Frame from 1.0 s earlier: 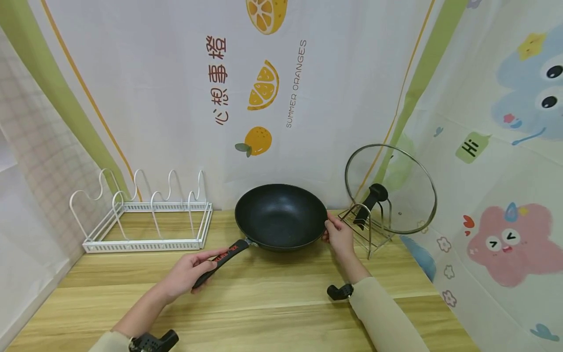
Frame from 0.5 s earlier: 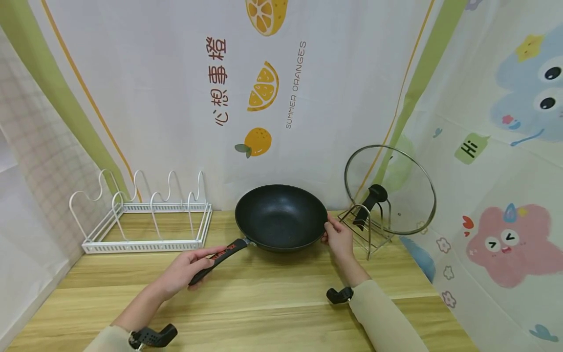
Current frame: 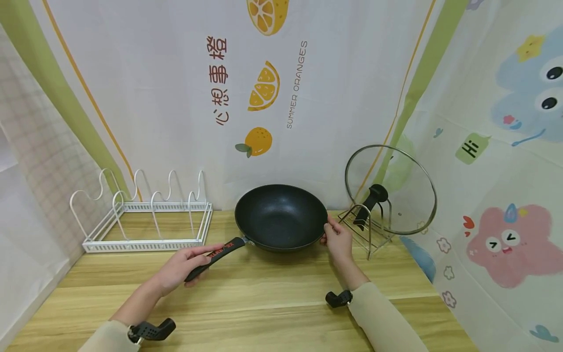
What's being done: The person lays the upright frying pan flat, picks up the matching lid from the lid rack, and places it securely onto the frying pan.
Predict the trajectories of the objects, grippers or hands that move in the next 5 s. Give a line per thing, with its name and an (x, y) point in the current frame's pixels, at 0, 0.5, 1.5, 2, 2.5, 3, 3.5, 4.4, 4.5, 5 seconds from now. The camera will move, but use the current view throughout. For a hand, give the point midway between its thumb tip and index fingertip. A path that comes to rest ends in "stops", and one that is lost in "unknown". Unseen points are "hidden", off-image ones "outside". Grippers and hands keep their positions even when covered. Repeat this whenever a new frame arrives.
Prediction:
left hand: (212, 254) (207, 252) (201, 248) (199, 246) (195, 246) stops
right hand: (322, 220) (322, 223) (320, 226) (319, 227) (317, 228) (316, 229) (316, 230) (321, 228) (325, 224) (353, 205)

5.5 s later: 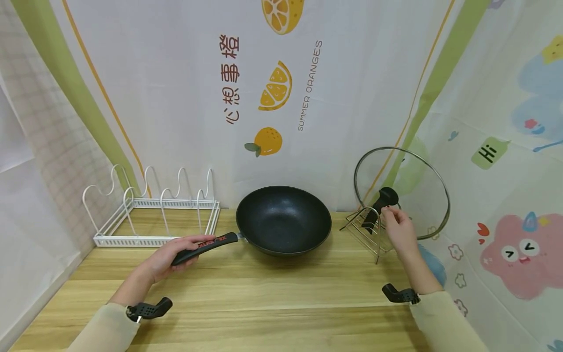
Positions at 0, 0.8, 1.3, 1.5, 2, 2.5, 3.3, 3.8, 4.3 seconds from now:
glass lid with black handle: (401, 194) (401, 194) (401, 194) (401, 194) (401, 194) (402, 193) (406, 186) (410, 180) (419, 170)
right hand: (381, 209) (371, 203) (367, 199) (367, 199) (366, 199) (366, 198) (369, 194) (370, 187) (376, 179)

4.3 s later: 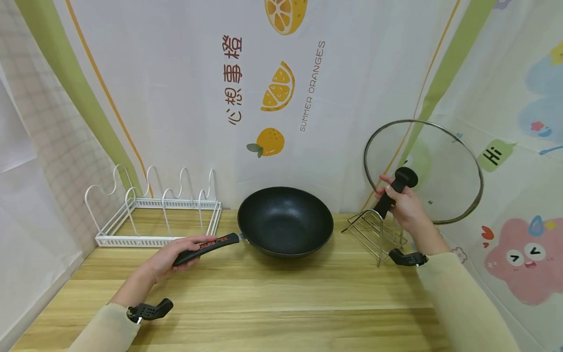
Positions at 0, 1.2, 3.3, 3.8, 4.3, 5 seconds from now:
glass lid with black handle: (422, 172) (422, 164) (347, 185) (335, 189) (324, 192) (305, 202)
right hand: (379, 181) (384, 171) (327, 189) (316, 194) (306, 200) (293, 201)

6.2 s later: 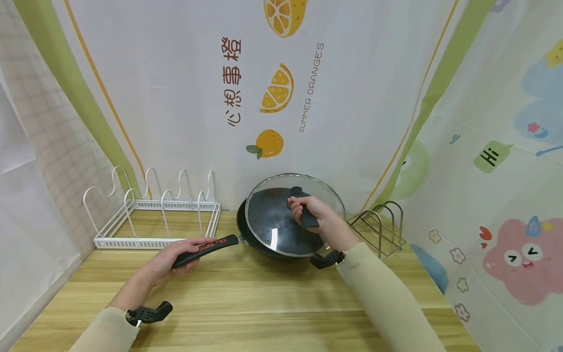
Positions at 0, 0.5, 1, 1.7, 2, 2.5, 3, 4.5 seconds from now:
glass lid with black handle: (295, 215) (293, 216) (288, 217) stops
right hand: (286, 199) (282, 200) (277, 201) (275, 203) stops

